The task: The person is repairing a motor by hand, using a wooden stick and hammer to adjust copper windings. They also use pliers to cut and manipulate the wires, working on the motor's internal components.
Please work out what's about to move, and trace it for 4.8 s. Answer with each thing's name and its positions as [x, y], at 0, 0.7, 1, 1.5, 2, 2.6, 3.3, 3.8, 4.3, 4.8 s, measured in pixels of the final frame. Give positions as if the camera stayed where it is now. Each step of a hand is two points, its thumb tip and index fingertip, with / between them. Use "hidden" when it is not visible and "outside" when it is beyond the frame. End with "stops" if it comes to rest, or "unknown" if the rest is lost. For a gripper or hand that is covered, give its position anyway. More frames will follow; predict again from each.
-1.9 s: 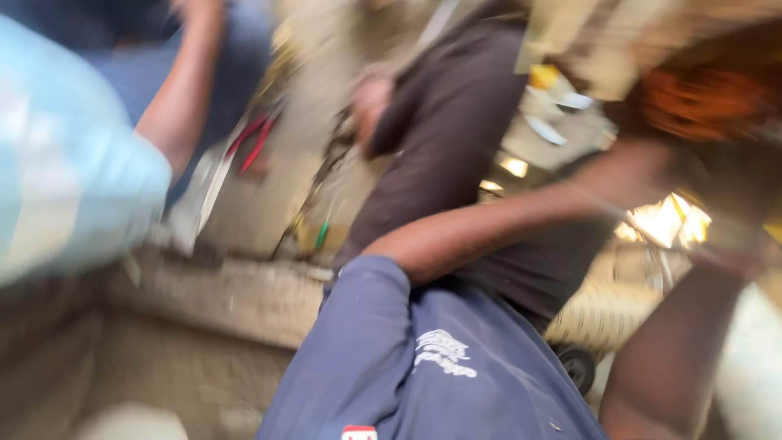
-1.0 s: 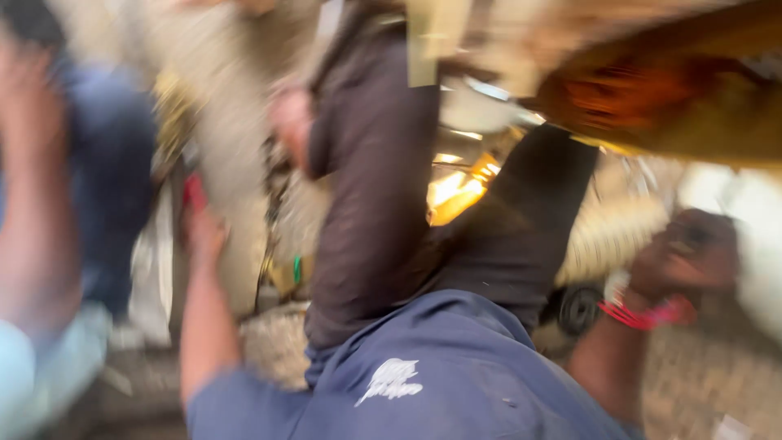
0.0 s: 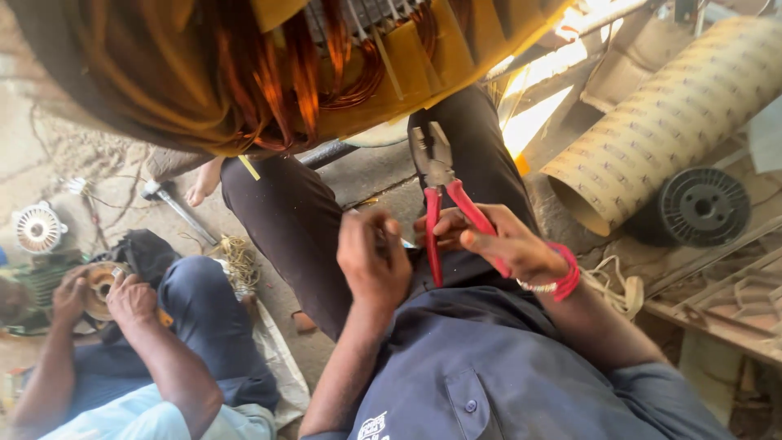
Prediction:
red-handled pliers: [441, 183] [426, 152] [427, 150] [422, 146] [423, 144] [433, 174] [453, 213] [458, 210] [423, 160] [425, 156]
left hand: [397, 220]/[393, 214] [410, 184]/[402, 152] [414, 171]/[406, 143] [418, 153]/[430, 141] [419, 152]/[430, 139] [439, 172]/[450, 167] [443, 182]/[456, 197] [455, 183]/[460, 189] [437, 151]/[453, 169] [443, 153]/[450, 163]
right hand: [464, 235]/[436, 230] [459, 189]/[436, 208] [458, 187]/[444, 207] [452, 184]/[420, 203] [454, 180]/[433, 203] [453, 214]/[436, 215] [447, 223]/[427, 220] [451, 225]/[440, 222] [450, 192]/[420, 206] [460, 217]/[419, 197]

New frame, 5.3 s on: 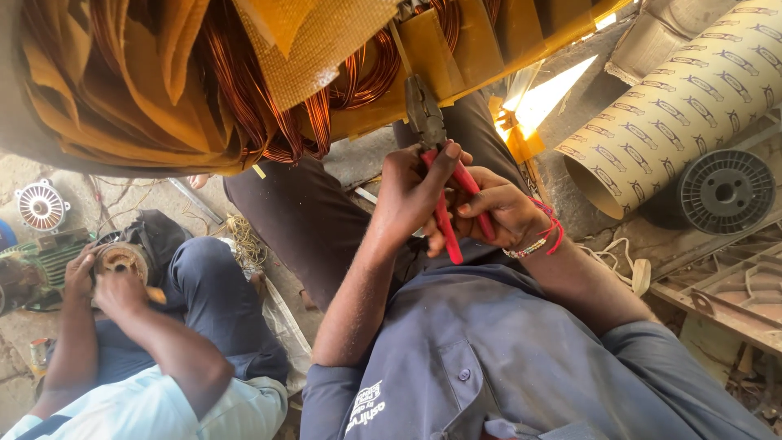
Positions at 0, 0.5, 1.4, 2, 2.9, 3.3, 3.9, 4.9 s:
red-handled pliers: [436, 152] [433, 147] [441, 144] [437, 150] [428, 145] [417, 139] [423, 146] [395, 155]
long thin yellow wedge strip: [400, 48] [395, 40] [413, 65] [403, 50] [391, 45] [381, 40] [388, 51] [362, 69]
left hand: [452, 149]/[459, 163] [240, 142]/[120, 178] [213, 104]/[64, 166] [184, 91]/[76, 119] [162, 67]/[40, 128] [163, 58]/[1, 131] [146, 51]/[25, 124] [215, 104]/[126, 118]
right hand: [466, 207]/[430, 197] [458, 180]/[443, 209] [439, 193]/[437, 193] [451, 204]/[438, 211] [432, 205]/[427, 203] [422, 188]/[433, 177] [425, 208]/[423, 201] [405, 223]/[396, 200]

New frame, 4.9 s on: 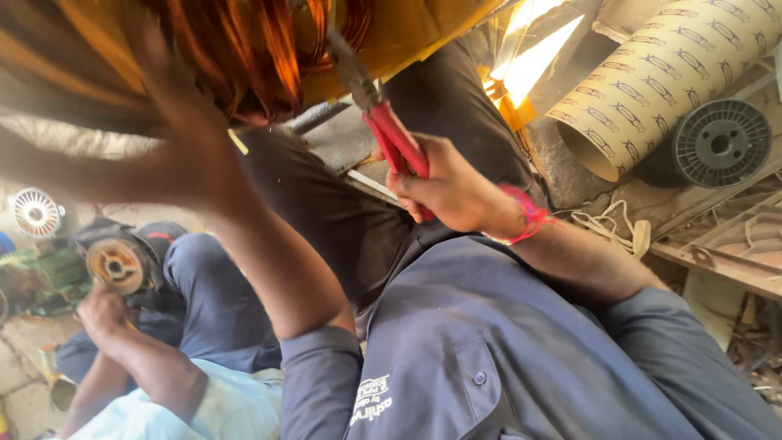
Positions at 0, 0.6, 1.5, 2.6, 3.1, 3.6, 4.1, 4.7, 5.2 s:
red-handled pliers: [375, 111] [403, 116] [384, 57] [366, 26] [378, 32] [380, 28] [374, 35] [375, 34] [367, 37]
long thin yellow wedge strip: [331, 17] outside outside outside outside outside outside [350, 4] [338, 18]
left hand: [178, 66]/[82, 82] [341, 20]/[336, 11] [344, 15]/outside [374, 88]/[343, 54] [375, 95]/[356, 71] [385, 20]/[370, 36] [363, 28]/[356, 40] [378, 44]/[361, 67] [383, 44]/[380, 75]
right hand: [391, 183]/[381, 161] [417, 173]/[401, 165] [420, 97]/[369, 82] [386, 87]/[348, 58] [399, 91]/[362, 85] [400, 97]/[368, 75] [390, 103]/[363, 91] [390, 108]/[371, 89] [383, 112]/[370, 112]

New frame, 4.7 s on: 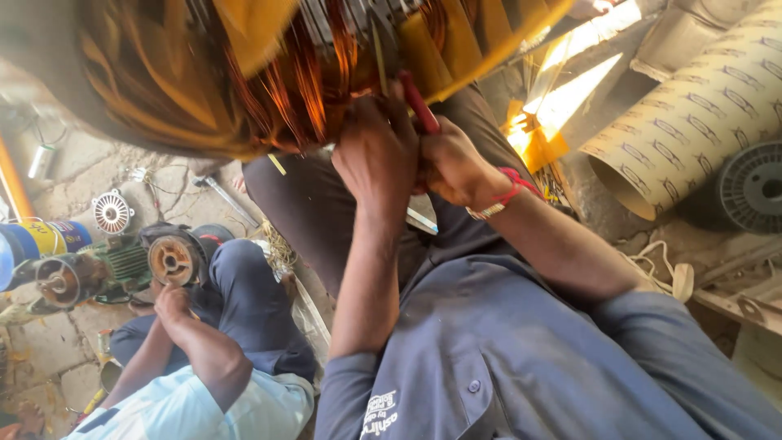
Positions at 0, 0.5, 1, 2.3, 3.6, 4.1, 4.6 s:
red-handled pliers: [400, 79] [392, 82] [396, 65] [388, 48] [525, 246] [583, 220] [600, 241]
long thin yellow wedge strip: [379, 55] [368, 67] [374, 56] [358, 38] [444, 151] [456, 165] [482, 196]
left hand: [400, 89]/[385, 107] [403, 90]/[401, 115] [378, 83]/[399, 101] [379, 79]/[375, 97] [448, 142]/[455, 152] [483, 205]/[486, 192] [514, 221]/[512, 217]
right hand: [411, 142]/[395, 125] [405, 146]/[393, 146] [422, 134]/[428, 132] [391, 76]/[388, 91] [540, 286]/[534, 273] [586, 245]/[574, 241] [593, 226]/[596, 231]

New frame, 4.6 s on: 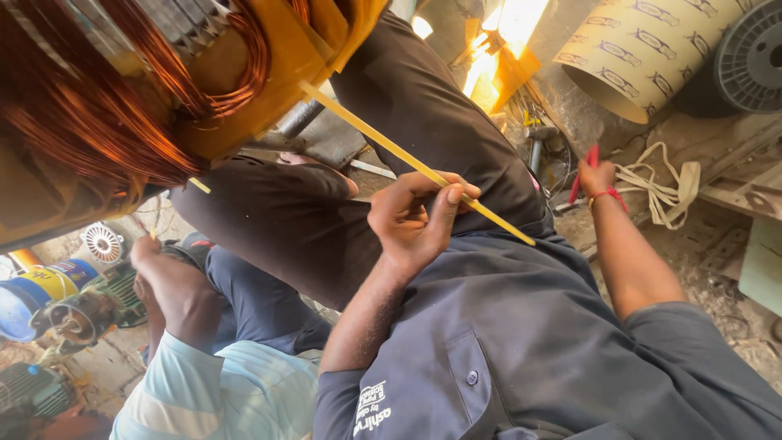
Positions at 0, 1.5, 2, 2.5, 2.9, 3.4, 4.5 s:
left hand: [457, 184]/[455, 179] [359, 49]/[290, 9] [351, 61]/[289, 22] [340, 68]/[288, 30] [337, 75]/[289, 34] [332, 78]/[292, 40] [271, 25]/[241, 6]
right hand: [579, 141]/[584, 146] outside unknown

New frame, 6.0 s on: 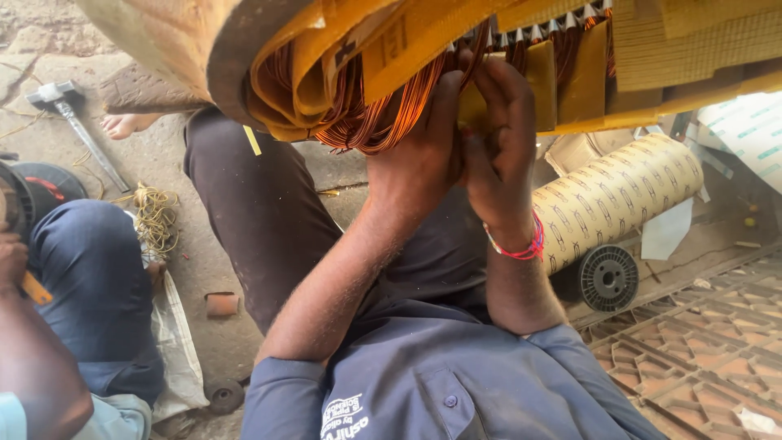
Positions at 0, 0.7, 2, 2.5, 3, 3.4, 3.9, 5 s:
thick wooden stick: hidden hidden hidden hidden hidden [506, 259] [508, 232] [511, 212]
right hand: [474, 137]/[495, 70] [466, 146]/[496, 58] [458, 295]/[463, 298] [453, 283]/[462, 283] [423, 257]/[438, 260] [478, 285]/[503, 259] [500, 286]/[533, 227] [491, 168]/[495, 90]

